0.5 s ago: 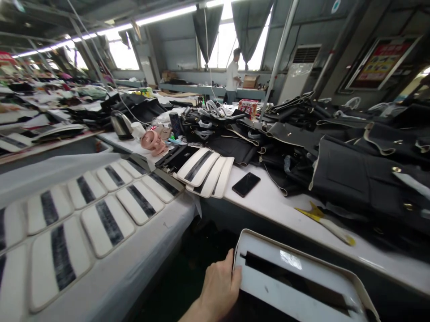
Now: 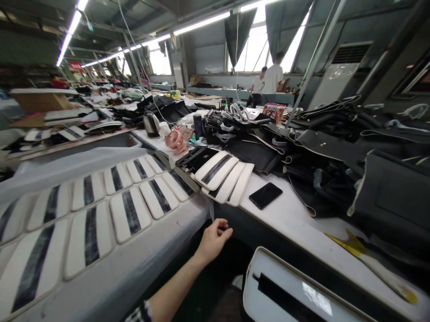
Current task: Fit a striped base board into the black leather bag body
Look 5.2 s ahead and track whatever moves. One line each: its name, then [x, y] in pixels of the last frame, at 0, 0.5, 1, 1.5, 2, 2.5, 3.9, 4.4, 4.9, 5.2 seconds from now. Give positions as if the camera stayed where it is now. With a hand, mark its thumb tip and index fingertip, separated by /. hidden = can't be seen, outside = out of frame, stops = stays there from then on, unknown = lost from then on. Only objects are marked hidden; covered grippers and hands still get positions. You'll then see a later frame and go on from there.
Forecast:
black leather bag body: [294, 297] [273, 273] [273, 273] [273, 273] [273, 273] outside outside outside outside outside
white base board with black stripe: [216, 169] [215, 167] [215, 160] [195, 115] [343, 182] outside [314, 317] [311, 310] [319, 312] [328, 315]
left hand: [231, 229]/[227, 223] [206, 183]/[206, 185] [203, 161]/[203, 164] [183, 127]/[182, 131] [240, 252]/[247, 246] [252, 264]/[258, 276] [253, 264]/[259, 268] [251, 261]/[258, 266] [249, 263]/[258, 267] [248, 258]/[260, 268]

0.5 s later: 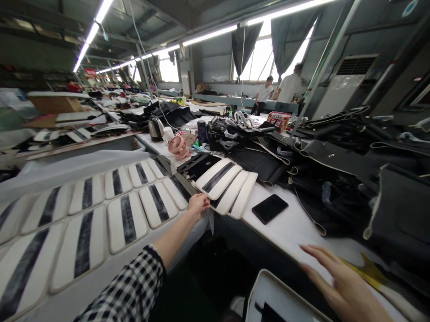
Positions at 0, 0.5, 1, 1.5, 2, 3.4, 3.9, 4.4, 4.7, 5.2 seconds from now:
black leather bag body: [279, 304] [279, 304] [279, 304] [279, 304] outside outside outside outside outside outside
white base board with black stripe: [218, 178] [217, 170] [199, 125] [363, 205] outside outside outside outside outside outside
left hand: [207, 193]/[208, 195] [205, 170]/[206, 173] [186, 137]/[185, 141] [243, 281]/[251, 272] [256, 291]/[262, 305] [256, 291]/[263, 295] [254, 288]/[262, 292] [251, 289]/[261, 294] [251, 284]/[264, 297] [258, 303]/[258, 290]

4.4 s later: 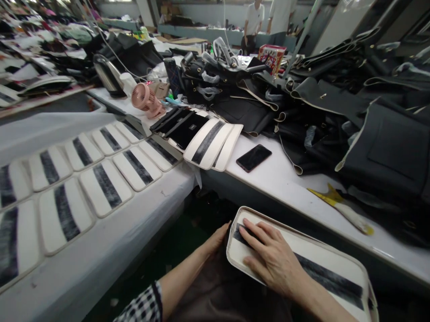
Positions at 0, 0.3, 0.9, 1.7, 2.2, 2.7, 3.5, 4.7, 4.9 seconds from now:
black leather bag body: [282, 286] [284, 291] [290, 296] [295, 305] [298, 310] [299, 309] [297, 298] [298, 282] [301, 282]
white base board with black stripe: [298, 266] [302, 269] [305, 272] [309, 275] [312, 277] [311, 277] [310, 272] [299, 265] [301, 265]
left hand: [233, 223]/[242, 224] [232, 219]/[244, 225] [237, 231]/[238, 222] [236, 229]/[235, 240] [238, 224]/[233, 238] [244, 231]/[233, 229] [248, 231]/[234, 225] outside/[348, 305] outside/[354, 315]
right hand: [249, 257]/[240, 230] [247, 258]/[242, 227] [248, 261]/[244, 228] [249, 263]/[245, 231] [249, 265]/[246, 231] [251, 265]/[247, 230] [254, 261]/[260, 219] unknown

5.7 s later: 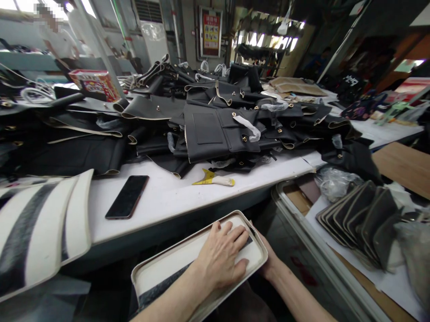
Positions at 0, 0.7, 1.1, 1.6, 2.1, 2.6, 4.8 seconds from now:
black leather bag body: [208, 291] [202, 294] [201, 300] [201, 303] [201, 295] [198, 271] [223, 219]
white base board with black stripe: [200, 268] [194, 273] [193, 275] [195, 277] [194, 274] [193, 266] [223, 240]
left hand: [251, 263]/[252, 235] [249, 262]/[247, 237] [247, 263]/[246, 239] [248, 265]/[248, 234] [245, 261]/[246, 236] [245, 257]/[248, 235] [213, 235]/[223, 220]

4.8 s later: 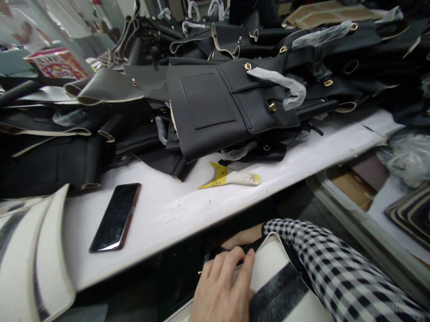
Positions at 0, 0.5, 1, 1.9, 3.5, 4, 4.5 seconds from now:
black leather bag body: [252, 249] [245, 248] [218, 281] [194, 319] outside outside [199, 307]
white base board with black stripe: [259, 295] [249, 316] outside outside outside outside outside
left hand: [240, 280]/[252, 253] [258, 298]/[257, 260] [219, 321]/[229, 286] outside unknown

